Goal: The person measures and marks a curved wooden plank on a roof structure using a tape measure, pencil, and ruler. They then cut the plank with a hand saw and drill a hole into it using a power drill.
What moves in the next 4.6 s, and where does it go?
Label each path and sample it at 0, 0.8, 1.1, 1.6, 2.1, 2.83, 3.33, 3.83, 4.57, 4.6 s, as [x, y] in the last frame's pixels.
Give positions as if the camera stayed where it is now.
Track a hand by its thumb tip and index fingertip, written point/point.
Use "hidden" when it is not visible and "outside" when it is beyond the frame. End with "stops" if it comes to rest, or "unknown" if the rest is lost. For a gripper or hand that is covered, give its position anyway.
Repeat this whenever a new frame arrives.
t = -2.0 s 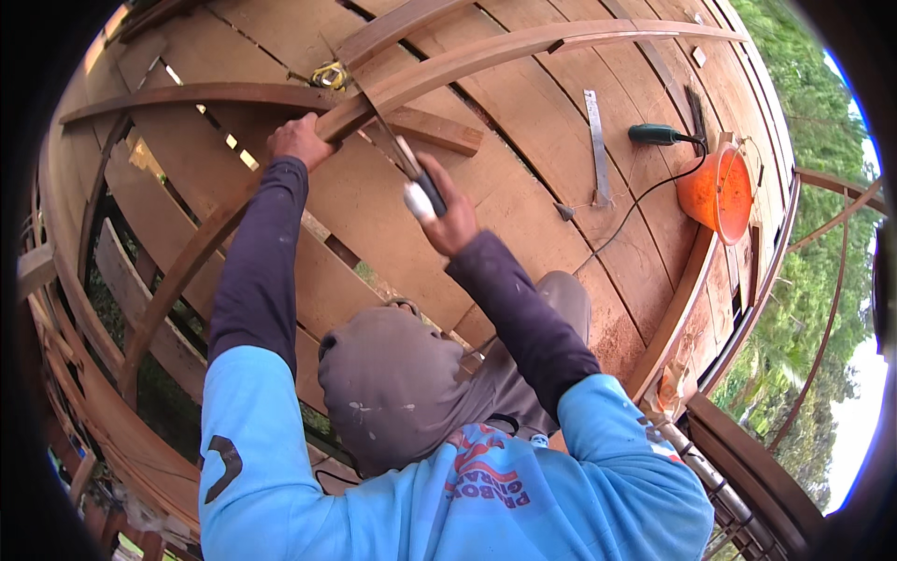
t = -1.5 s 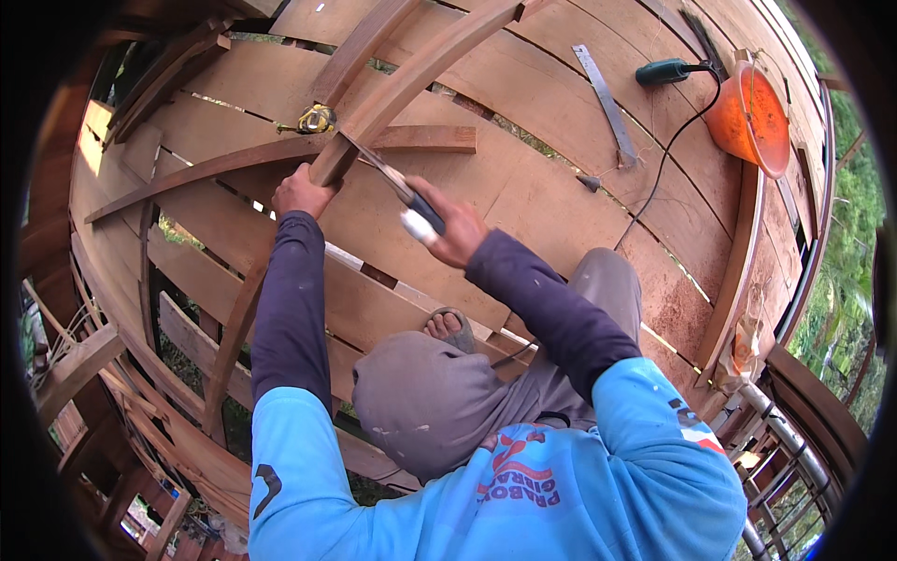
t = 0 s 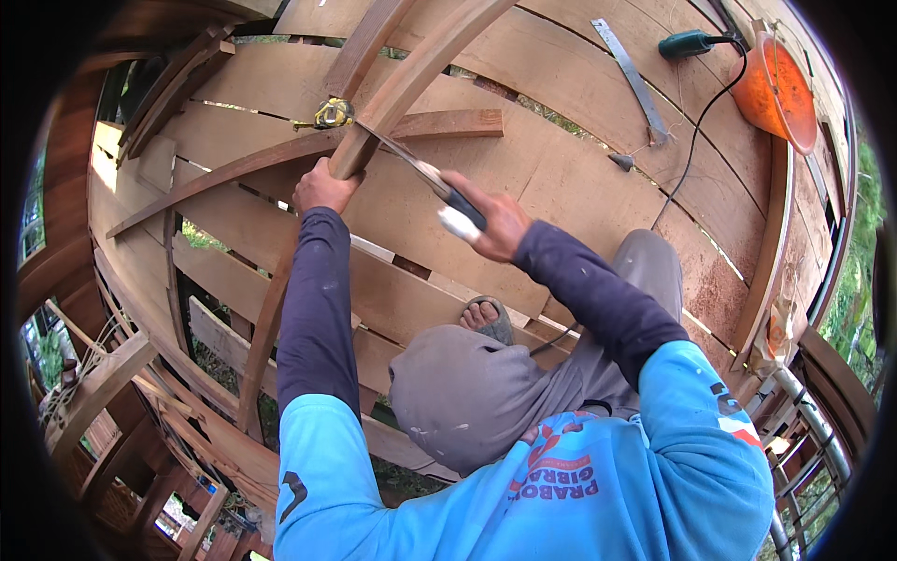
hand saw: [406, 157] [403, 145] [469, 213] [473, 215] [466, 208] [388, 141] [389, 144] [397, 147] [453, 193] [433, 179]
long notched wooden plank: [448, 39] [448, 44] [434, 41] [433, 48] [438, 40] [458, 27] [453, 31] [454, 30] outside outside
right hand: [459, 229]/[454, 179] [445, 211]/[439, 161] [514, 282]/[509, 233] [522, 284]/[515, 239] [511, 279]/[507, 230] [414, 191]/[413, 147] [426, 206]/[424, 163] [434, 204]/[429, 158] [491, 251]/[489, 204] [471, 231]/[469, 184]

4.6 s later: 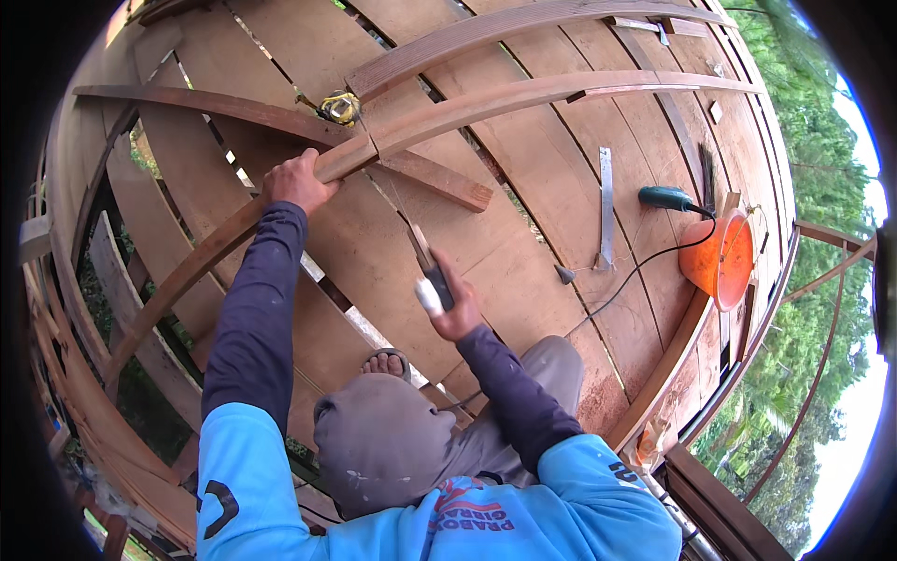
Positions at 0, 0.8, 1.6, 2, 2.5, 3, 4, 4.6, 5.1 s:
hand saw: [406, 222] [439, 276] [392, 164] [398, 175] [397, 176] [401, 186] [609, 357] [591, 337] [614, 320]
wooden plank: [241, 222] [236, 229] [238, 221] [242, 217] [244, 225] [238, 221] [238, 294] [233, 298] [216, 326]
long notched wooden plank: [568, 86] [552, 82] [558, 86] [565, 87] [558, 84] [573, 87] [624, 101] stops
left hand: [335, 182]/[314, 165] [335, 178]/[313, 161] [338, 175]/[316, 159] [338, 174]/[315, 159] [336, 174]/[317, 163] [337, 175]/[316, 156] [354, 295]/[337, 266] [361, 292]/[335, 254] [302, 447]/[285, 431]
right hand: [419, 285]/[437, 242] [447, 336]/[463, 297] [400, 236]/[420, 197] [406, 250]/[425, 213] [404, 248]/[423, 211] [406, 258]/[426, 220] [571, 403]/[597, 397] [533, 382]/[559, 369] [594, 350]/[600, 335]

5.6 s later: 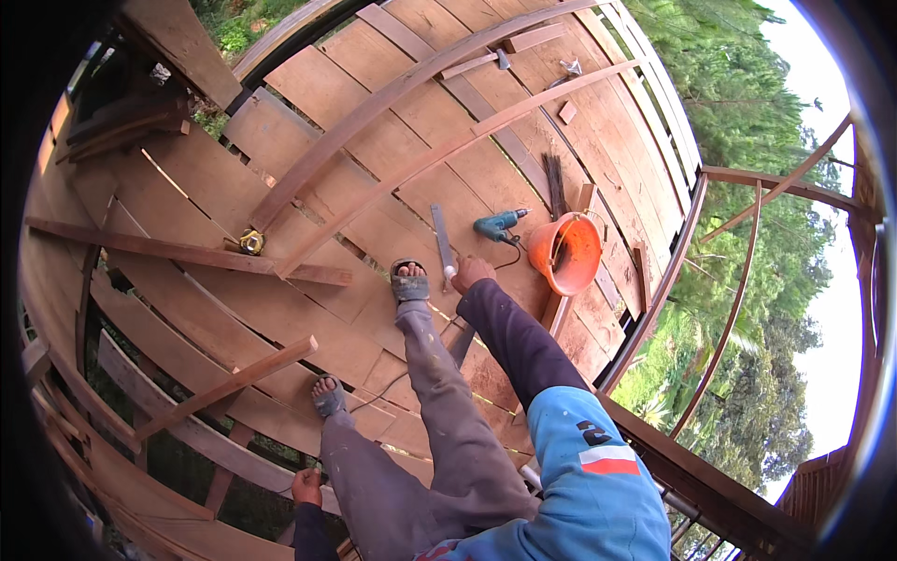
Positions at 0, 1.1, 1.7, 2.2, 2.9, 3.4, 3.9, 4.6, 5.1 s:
teal power drill: [498, 224] [477, 223] [390, 251] [333, 388] [247, 403] [332, 296] [329, 245] [362, 282] [354, 373]
left hand: [317, 469]/[316, 471] [348, 454]/[348, 461] [368, 392]/[367, 395] [290, 381]/[330, 350] [228, 418]/[230, 387] [285, 300]/[299, 289] [290, 254]/[303, 245] [299, 320]/[310, 299] [284, 345]/[298, 352]
right hand: [452, 272]/[460, 263] [476, 244]/[485, 233] [402, 295]/[406, 254] [387, 440]/[355, 372] [287, 447]/[281, 407] [348, 334]/[347, 305] [344, 266]/[344, 245] [399, 290]/[369, 269] [418, 381]/[359, 338]

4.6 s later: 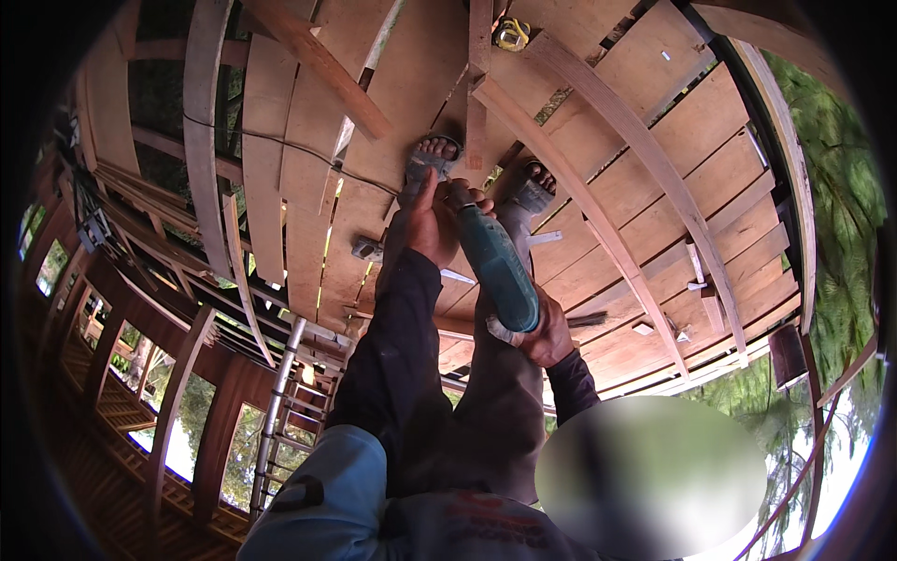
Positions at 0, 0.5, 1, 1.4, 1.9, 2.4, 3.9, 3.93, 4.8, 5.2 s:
teal power drill: [495, 262] [398, 320] [390, 350] [414, 369] [455, 400] [468, 397] [452, 351] [452, 350] [460, 356] [462, 357]
left hand: [429, 171]/[461, 183] [399, 205]/[395, 225] [455, 267]/[442, 275] [489, 326]/[476, 324] [534, 367]/[514, 368] [538, 368]/[519, 371] [505, 348]/[512, 339] [507, 345]/[513, 336] [509, 320]/[520, 319] [493, 330]/[508, 323]
right hand: [496, 328]/[512, 271] [409, 368]/[438, 307] [370, 383]/[427, 354] [381, 383]/[431, 369] [417, 406]/[463, 395] [438, 409]/[465, 391] [451, 359]/[452, 342] [451, 358]/[452, 341] [457, 366]/[460, 349] [459, 365]/[463, 351]

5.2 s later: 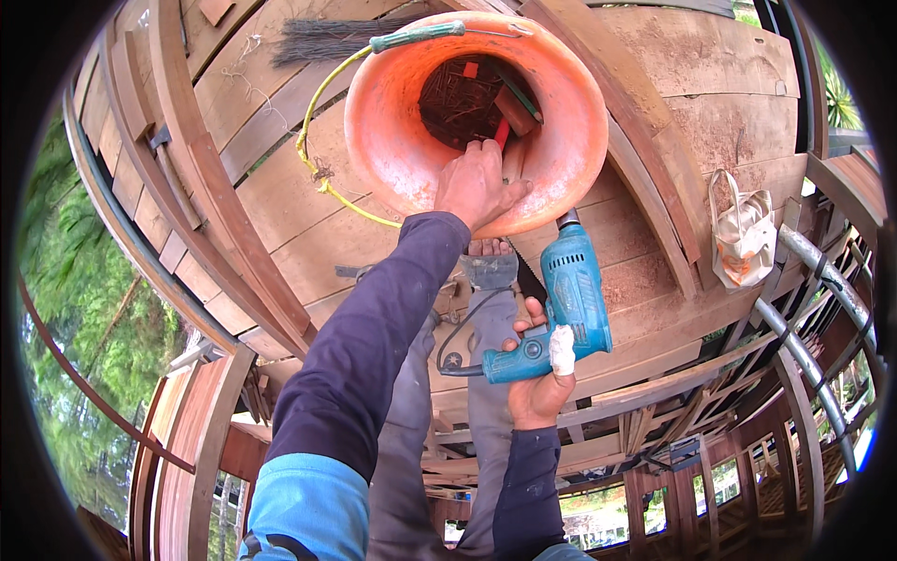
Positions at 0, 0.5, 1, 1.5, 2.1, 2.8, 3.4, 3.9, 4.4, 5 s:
teal power drill: [573, 297] [569, 295] [567, 297] [565, 302] [564, 300] [560, 298] [561, 300] [552, 307] [508, 390] [472, 481]
thin metal drill bit: hidden hidden hidden hidden hidden hidden hidden [486, 102] [382, 280] [343, 391]
red-handled scraper: [502, 133] [502, 136] [496, 156] [489, 176] stops
green pencil: [519, 95] [519, 95] hidden hidden [501, 126] [539, 141] [504, 138] stops
left hand: [522, 187]/[490, 156] [512, 175]/[487, 156] [510, 138]/[524, 101] [471, 140]/[455, 137] [515, 183]/[485, 131] [558, 153]/[531, 150] [455, 75]/[464, 60] [485, 116]/[491, 117] [346, 295]/[359, 281] [299, 410]/[309, 399]
right hand: [568, 335]/[554, 304] [564, 331]/[552, 301] [563, 335]/[550, 305] [561, 339]/[547, 308] [557, 336]/[548, 306] [557, 332]/[546, 305] [560, 337]/[544, 308] [547, 340]/[536, 312] [513, 446]/[502, 409] [500, 551]/[472, 493]

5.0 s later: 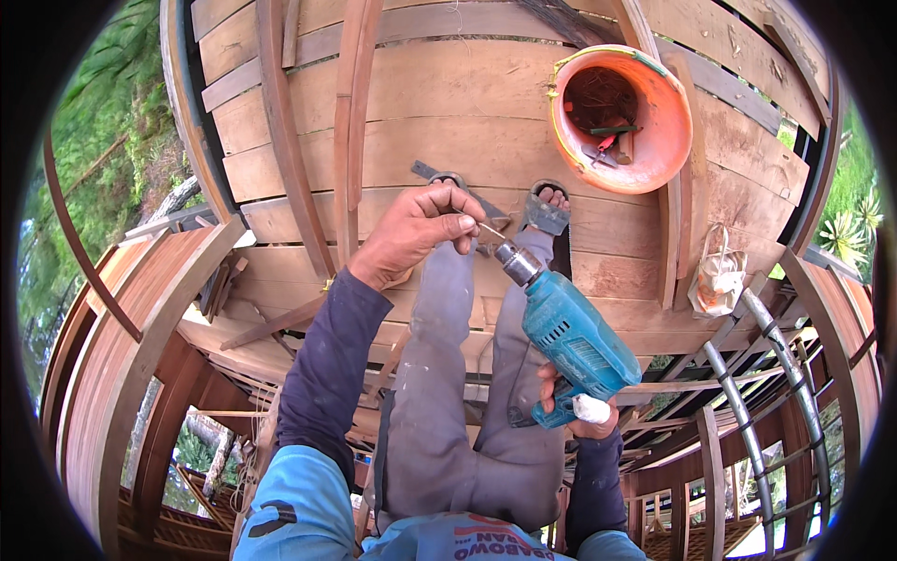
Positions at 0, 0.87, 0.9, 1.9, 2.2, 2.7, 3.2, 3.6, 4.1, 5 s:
teal power drill: [575, 334] [569, 343] [569, 344] [579, 298] [620, 274] [585, 197] [560, 184] [568, 196] [567, 192] [559, 250]
thin metal drill bit: [489, 230] [494, 247] [493, 246] [527, 164] [527, 164] [503, 150] [463, 130] [466, 168] [488, 174] [547, 134]
left hand: [473, 220]/[479, 217] [478, 235]/[496, 202] [474, 233]/[495, 204] [466, 191]/[463, 193] [506, 177]/[508, 163] [528, 157]/[530, 153] [451, 116]/[457, 111] [451, 147]/[457, 140] [485, 162]/[504, 128] [578, 271]/[574, 248]
right hand: [594, 401]/[559, 355] [590, 413]/[539, 382] [586, 416]/[537, 382] [574, 360]/[558, 316] [603, 328]/[600, 287] [603, 234]/[567, 211] [573, 237]/[543, 197] [570, 254]/[545, 207] [562, 249]/[540, 200] [566, 282]/[531, 250]

